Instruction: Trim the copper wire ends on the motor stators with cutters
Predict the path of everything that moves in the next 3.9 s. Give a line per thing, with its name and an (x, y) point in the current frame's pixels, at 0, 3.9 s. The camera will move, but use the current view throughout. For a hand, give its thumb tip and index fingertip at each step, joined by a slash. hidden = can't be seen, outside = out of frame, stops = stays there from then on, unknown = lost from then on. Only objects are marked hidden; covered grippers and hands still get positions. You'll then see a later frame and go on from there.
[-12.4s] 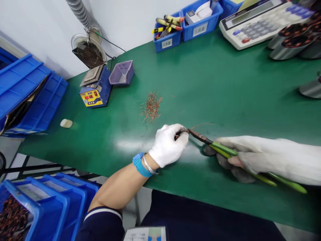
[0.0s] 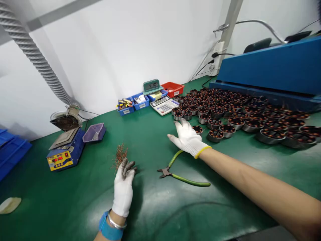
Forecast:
left hand: (134, 166)/(126, 159) (104, 174)/(87, 173)

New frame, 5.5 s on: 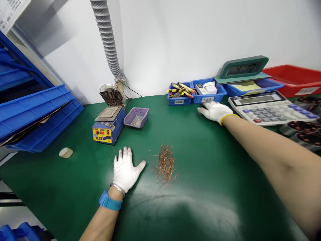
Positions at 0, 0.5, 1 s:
right hand: (196, 111)/(199, 106) (207, 108)/(216, 103) (193, 123)/(195, 116)

